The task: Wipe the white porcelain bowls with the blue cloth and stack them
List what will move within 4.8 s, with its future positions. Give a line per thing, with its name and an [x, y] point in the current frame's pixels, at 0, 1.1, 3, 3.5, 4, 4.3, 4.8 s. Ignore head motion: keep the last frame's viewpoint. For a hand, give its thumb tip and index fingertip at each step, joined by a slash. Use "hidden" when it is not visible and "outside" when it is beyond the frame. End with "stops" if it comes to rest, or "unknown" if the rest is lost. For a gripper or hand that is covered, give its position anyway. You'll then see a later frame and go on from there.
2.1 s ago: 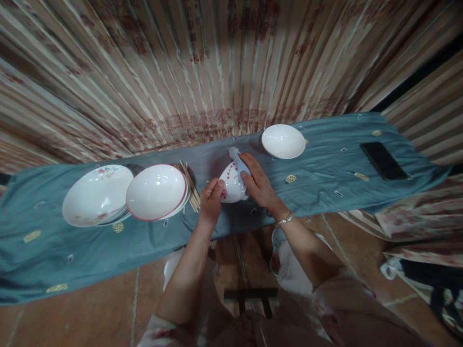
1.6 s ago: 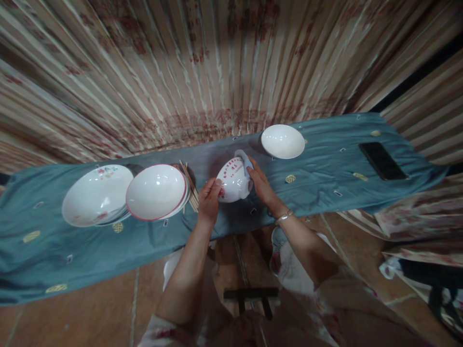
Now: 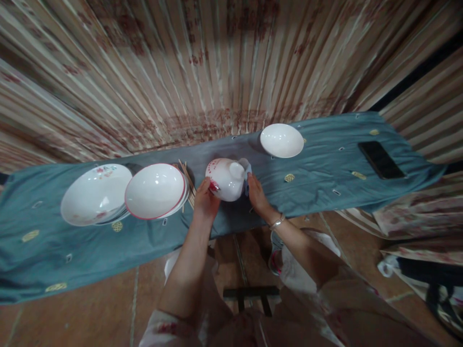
white bowl with red flower pattern: [225, 179] [220, 180] [234, 177] [238, 185] [241, 184] [238, 189] [240, 183]
light blue cloth: hidden [242, 181] [234, 175] [242, 165] [247, 163] [237, 166] [247, 159]
left hand: [210, 174]/[213, 173] [204, 175]/[210, 166] [220, 175]/[229, 175] [236, 180]/[238, 188] [236, 182]/[240, 177] [235, 184]/[238, 178] [229, 182]/[234, 178]

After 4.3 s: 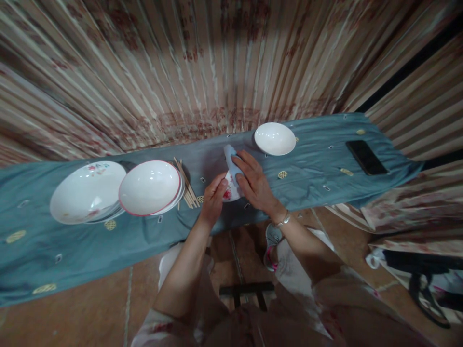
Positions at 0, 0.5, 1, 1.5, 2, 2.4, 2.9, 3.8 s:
white bowl with red flower pattern: [232, 185] [234, 180] [229, 177] [224, 179] [223, 179] [220, 178] [217, 174] [219, 168]
light blue cloth: [231, 162] [242, 157] [248, 174] [245, 175] [245, 175] [242, 178] [238, 182] [226, 177]
left hand: [229, 180]/[233, 175] [224, 178]/[229, 175] [212, 172]/[217, 171] [204, 168]/[210, 160] [202, 174]/[208, 162] [200, 173]/[205, 163] [199, 172]/[203, 163] [208, 170]/[212, 168]
right hand: [239, 175]/[231, 158] [246, 160]/[237, 154] [246, 170]/[239, 165] [244, 170]/[238, 167] [247, 173]/[241, 165] [243, 183]/[243, 170] [235, 197]/[239, 178] [227, 199]/[214, 186]

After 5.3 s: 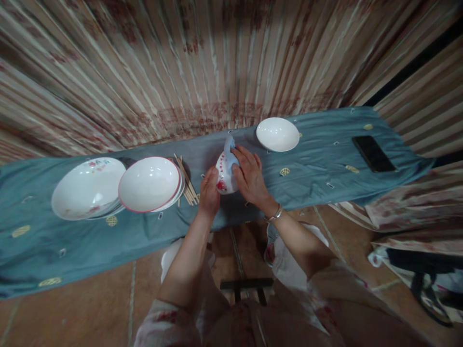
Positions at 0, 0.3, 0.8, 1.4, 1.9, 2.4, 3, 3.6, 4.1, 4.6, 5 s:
white bowl with red flower pattern: hidden [229, 171] [225, 171] [220, 172] [219, 171] [218, 170] [217, 168] [217, 164] [221, 169] stops
light blue cloth: [230, 156] [239, 151] [243, 159] [241, 165] [238, 173] [234, 180] [228, 181] [227, 170] [230, 159] [235, 156] [240, 158]
right hand: [235, 167]/[230, 151] [243, 159]/[237, 149] [246, 160]/[236, 158] [241, 169]/[237, 160] [231, 184]/[240, 167] [225, 199]/[236, 176] [220, 206]/[224, 182] [219, 193]/[220, 171] [230, 172]/[230, 156] [238, 165]/[235, 153] [242, 166]/[239, 153]

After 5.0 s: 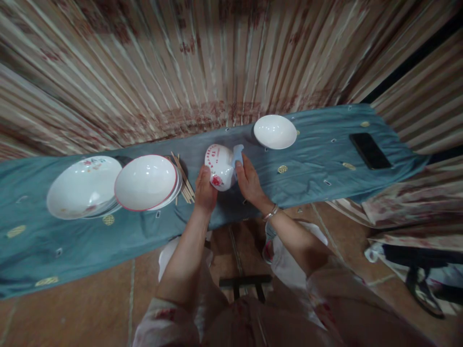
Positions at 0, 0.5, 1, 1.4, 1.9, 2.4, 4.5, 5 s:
light blue cloth: [237, 156] [238, 163] [237, 171] [234, 174] [230, 179] [224, 181] [237, 155] [235, 162]
left hand: [208, 163]/[217, 159] [202, 163]/[211, 156] [200, 162]/[211, 157] [200, 162]/[210, 157] [199, 162]/[209, 158] [198, 163]/[208, 159] [205, 163]/[214, 160] [200, 164]/[209, 158]
right hand: [238, 163]/[236, 151] [236, 171]/[234, 157] [229, 184]/[234, 164] [226, 189]/[236, 169] [220, 198]/[232, 174] [215, 205]/[220, 182] [239, 157]/[233, 158] [238, 164]/[231, 166]

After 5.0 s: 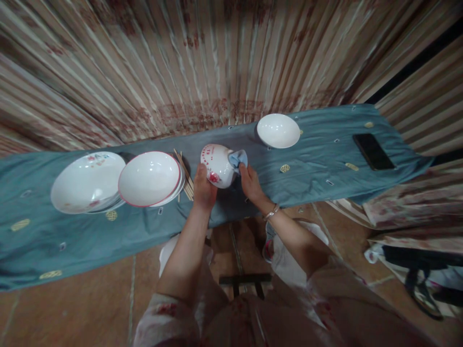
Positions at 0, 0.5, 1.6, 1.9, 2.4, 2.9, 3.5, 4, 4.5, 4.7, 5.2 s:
light blue cloth: [238, 160] [236, 171] [223, 177] [220, 172] [220, 160] [231, 148] [240, 154] [240, 158] [239, 161] [239, 161] [235, 163]
right hand: [241, 162]/[233, 164] [228, 183]/[230, 166] [219, 198]/[219, 179] [217, 192]/[215, 173] [218, 173]/[218, 156] [234, 152]/[228, 150] [242, 155]/[242, 162] [242, 160]/[241, 168] [240, 167]/[233, 167] [240, 173]/[235, 161] [237, 176]/[231, 166]

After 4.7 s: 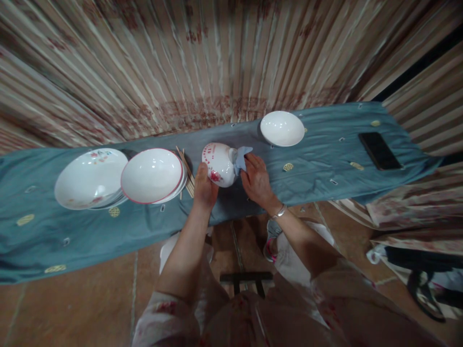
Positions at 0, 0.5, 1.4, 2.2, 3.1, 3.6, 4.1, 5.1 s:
right hand: [242, 171]/[237, 159] [240, 174]/[234, 163] [235, 167]/[235, 153] [238, 169]/[236, 162] [234, 173]/[232, 158] [233, 169]/[235, 152] [235, 166]/[237, 157] [228, 180]/[221, 157]

